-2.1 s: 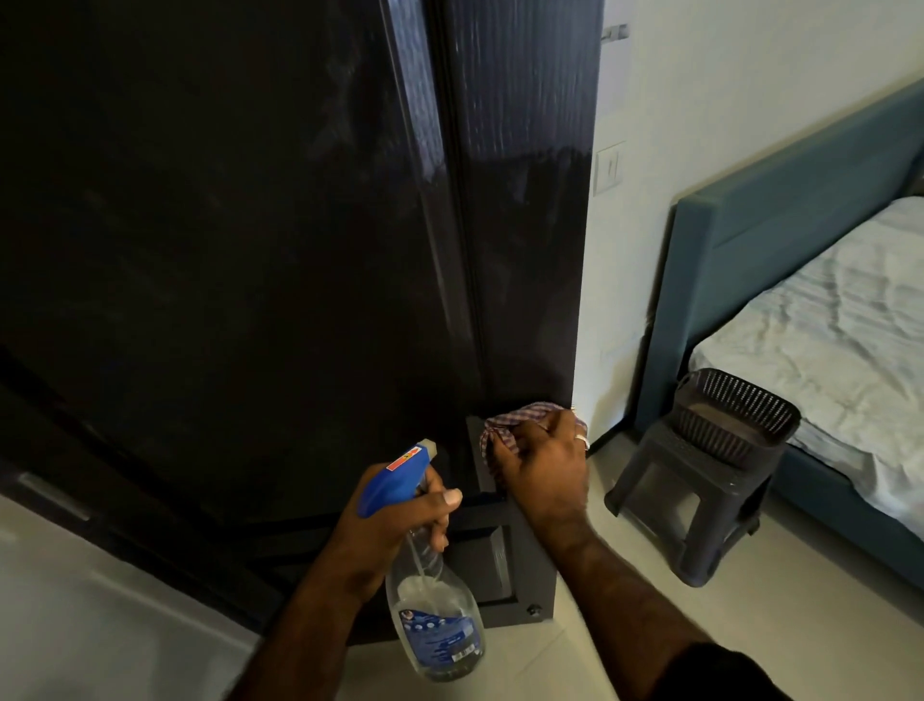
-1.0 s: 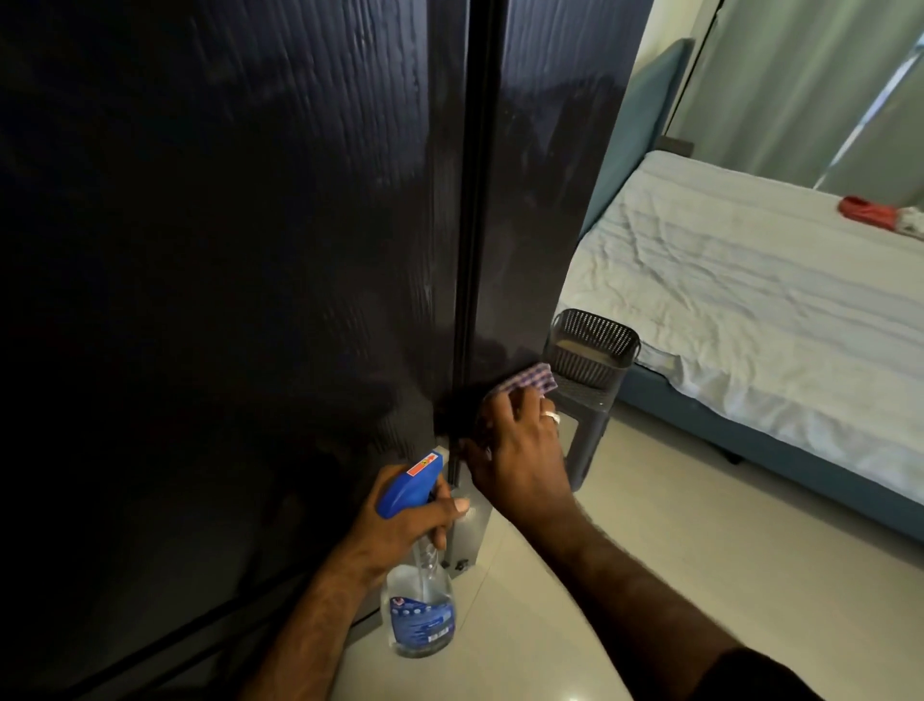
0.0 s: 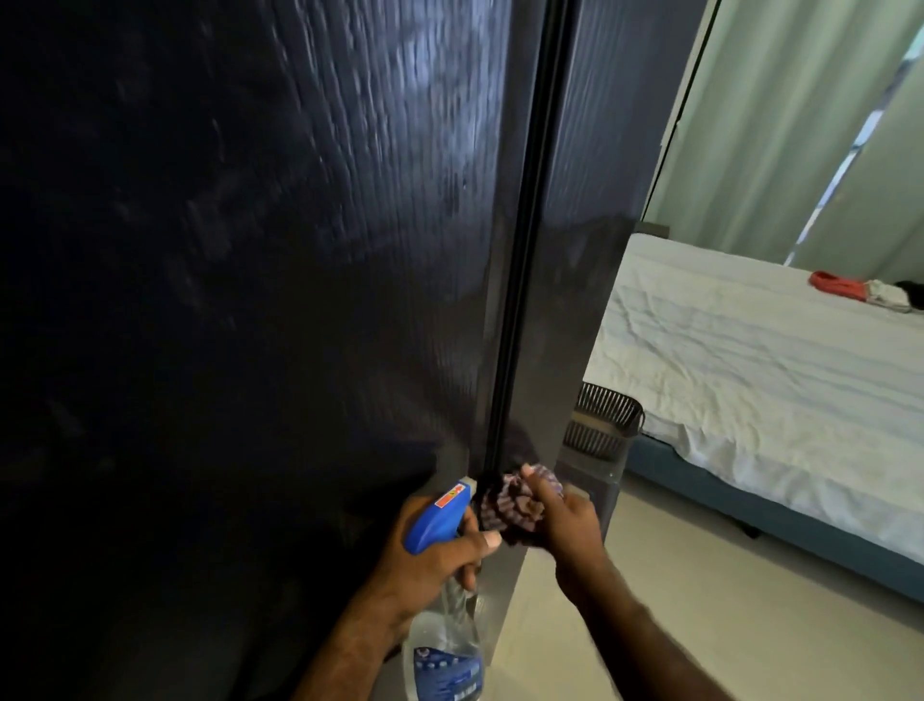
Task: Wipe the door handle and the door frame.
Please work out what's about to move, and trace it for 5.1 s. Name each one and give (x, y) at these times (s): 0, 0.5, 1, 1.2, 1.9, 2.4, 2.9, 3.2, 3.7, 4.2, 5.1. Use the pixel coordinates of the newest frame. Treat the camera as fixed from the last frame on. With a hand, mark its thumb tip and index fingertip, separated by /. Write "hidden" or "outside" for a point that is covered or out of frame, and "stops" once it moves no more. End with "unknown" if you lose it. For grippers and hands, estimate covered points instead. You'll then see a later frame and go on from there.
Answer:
clear spray bottle with blue trigger: (442, 614) (507, 503) (465, 568) (462, 604) (504, 648) outside outside outside outside outside outside
pink checked cloth: (515, 502) (529, 485) (526, 482) (531, 492) (554, 522) (593, 585) (630, 636) (605, 607) (608, 609) (602, 614) (592, 612)
dark wooden door: (310, 347) (279, 280) (284, 377) (296, 408) (337, 442) (376, 479) (387, 498) (365, 485) (335, 477) (392, 471) (341, 466)
left hand: (496, 536)/(469, 551) (565, 409)/(534, 428) (514, 482)/(487, 504) (503, 519)/(480, 540) (538, 566)/(515, 582) (562, 640)/(552, 670) (612, 692)/outside outside (630, 700)/outside (622, 661)/(593, 679) (612, 673)/(587, 686)
right hand: (531, 468)/(523, 487) (511, 514)/(540, 484) (506, 513)/(539, 483) (511, 508)/(545, 487) (539, 529)/(558, 524) (582, 617)/(591, 562) (648, 675)/(584, 617) (618, 576)/(558, 584) (611, 618)/(602, 608) (611, 650)/(582, 583) (597, 619)/(596, 559)

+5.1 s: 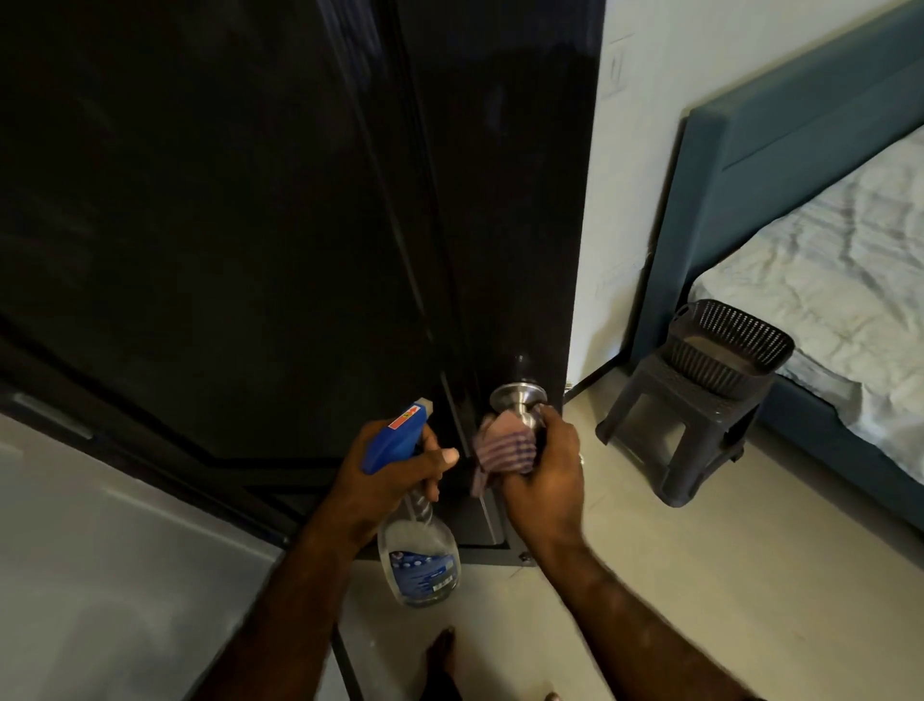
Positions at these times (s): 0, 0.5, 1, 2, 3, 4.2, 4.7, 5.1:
clear spray bottle with blue trigger: (414, 517) (399, 487) (387, 451) (407, 426) (348, 432) (361, 427) (362, 417) (357, 423)
pink checked cloth: (504, 447) (519, 401) (521, 420) (531, 357) (495, 372) (525, 329) (527, 308) (483, 351)
dark wooden door: (303, 260) (324, 258) (342, 263) (350, 246) (312, 241) (286, 234) (271, 222) (268, 234)
left hand: (450, 460)/(434, 464) (441, 435)/(423, 447) (443, 418)/(423, 422) (449, 394)/(434, 394) (389, 392)/(378, 393) (395, 372)/(381, 377) (395, 365)/(383, 370) (387, 370)/(372, 375)
right hand: (505, 453)/(529, 412) (501, 411)/(528, 391) (541, 393)/(524, 388) (520, 361)/(524, 351) (520, 330)/(498, 340) (505, 322)/(499, 329) (494, 324)/(536, 302) (503, 322)/(492, 319)

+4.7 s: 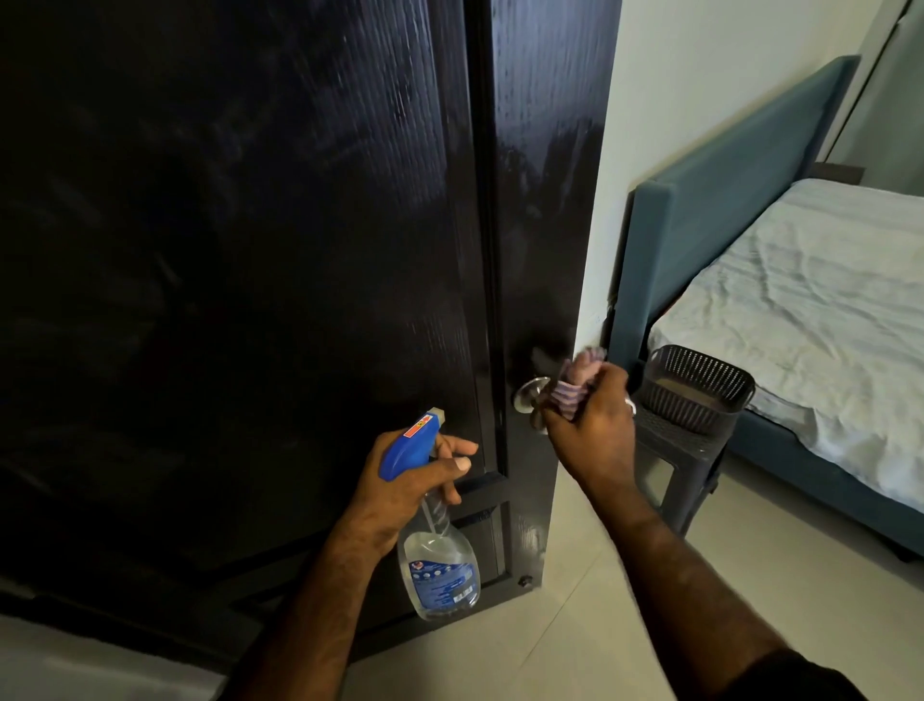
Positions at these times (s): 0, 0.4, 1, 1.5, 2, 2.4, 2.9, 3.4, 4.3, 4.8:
clear spray bottle with blue trigger: (435, 529) (429, 537) (452, 522) (447, 515) (456, 504) (432, 487) (495, 499) (483, 455) (448, 368) (444, 340)
pink checked cloth: (575, 384) (539, 433) (525, 390) (550, 376) (541, 435) (564, 439) (565, 446) (521, 412) (469, 354) (451, 339)
dark wooden door: (296, 318) (297, 329) (306, 322) (306, 327) (306, 322) (299, 321) (229, 314) (219, 320) (179, 328) (157, 337)
left hand: (459, 463)/(451, 471) (452, 469)/(439, 479) (475, 456)/(464, 462) (468, 453)/(460, 460) (479, 445)/(469, 453) (455, 430)/(444, 439) (495, 433)/(484, 439) (480, 396)/(475, 401) (444, 323)/(441, 326) (436, 301)/(433, 303)
right hand: (542, 404)/(583, 378) (557, 401)/(542, 399) (534, 396)/(536, 369) (545, 379)/(569, 369) (524, 391)/(521, 400) (542, 423)/(553, 449) (551, 386)/(542, 406) (526, 360)/(510, 384) (461, 306)/(457, 334) (443, 296)/(441, 322)

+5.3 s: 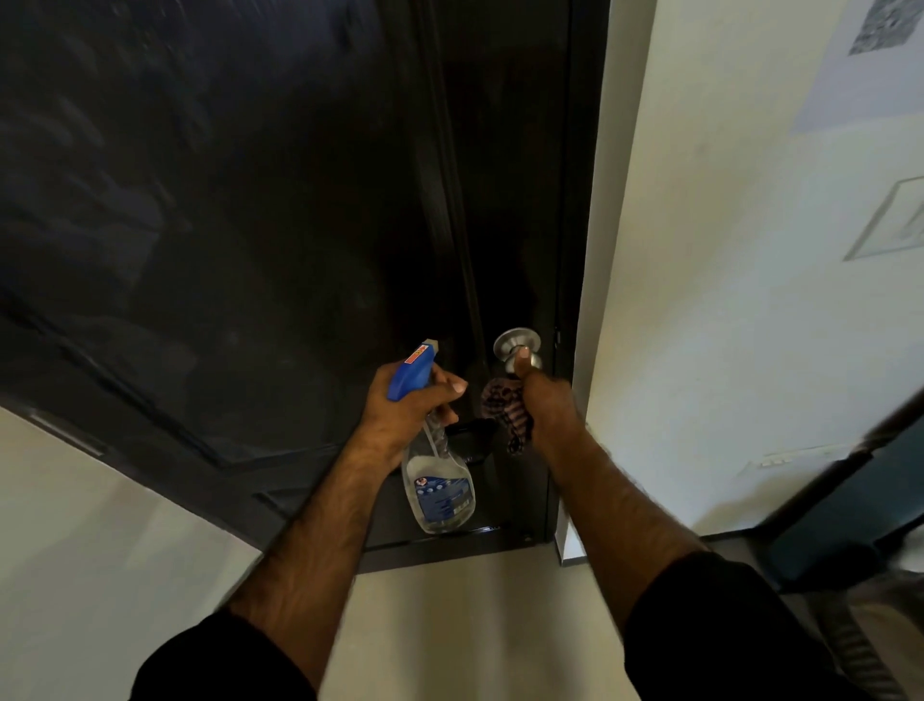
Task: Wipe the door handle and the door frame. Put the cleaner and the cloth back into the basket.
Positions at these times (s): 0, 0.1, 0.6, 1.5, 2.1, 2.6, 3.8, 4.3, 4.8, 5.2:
clear spray bottle with blue trigger: (435, 449) (430, 454) (482, 496) outside outside outside outside stops
pink checked cloth: (507, 411) (516, 415) (596, 474) outside outside outside outside outside outside outside
dark wooden door: (296, 260) (302, 260) (497, 482) stops
left hand: (459, 389)/(449, 392) (456, 396)/(446, 397) (528, 446)/(518, 443) outside outside outside outside outside outside outside
right hand: (517, 353)/(510, 379) (519, 360)/(515, 385) (626, 465)/(618, 457) outside outside outside outside outside outside outside

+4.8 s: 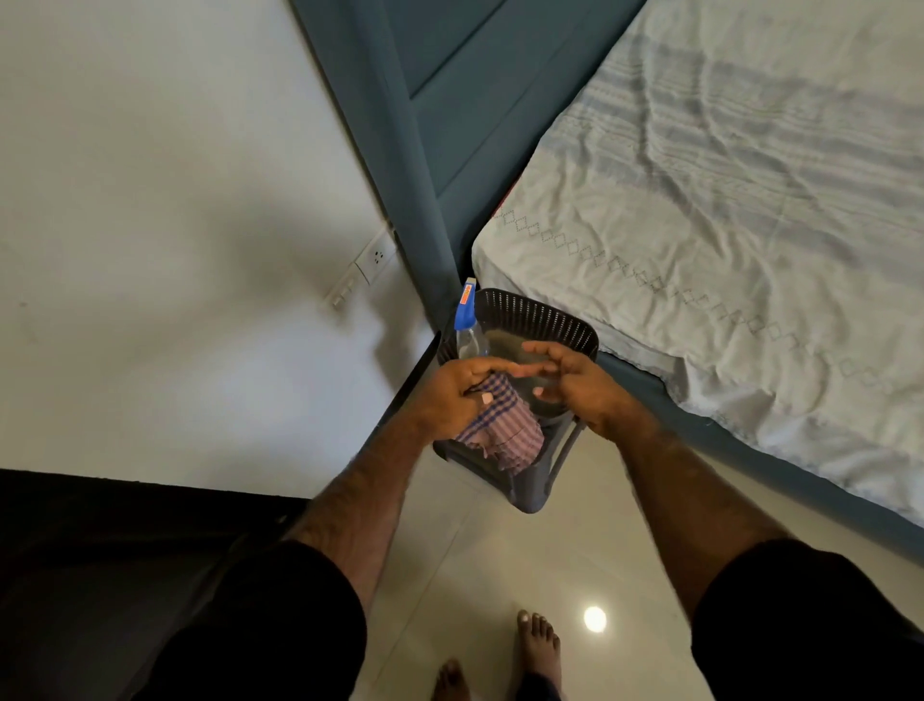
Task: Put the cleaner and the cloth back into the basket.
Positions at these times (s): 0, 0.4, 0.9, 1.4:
pink checked cloth: (502, 421) (504, 412) (505, 380) (499, 429)
left hand: (484, 395)/(514, 371) (474, 401)/(492, 366) (468, 387)/(452, 353) (480, 403)/(481, 391)
right hand: (538, 396)/(520, 354) (522, 394)/(508, 382) (504, 371)/(510, 365) (527, 405)/(528, 393)

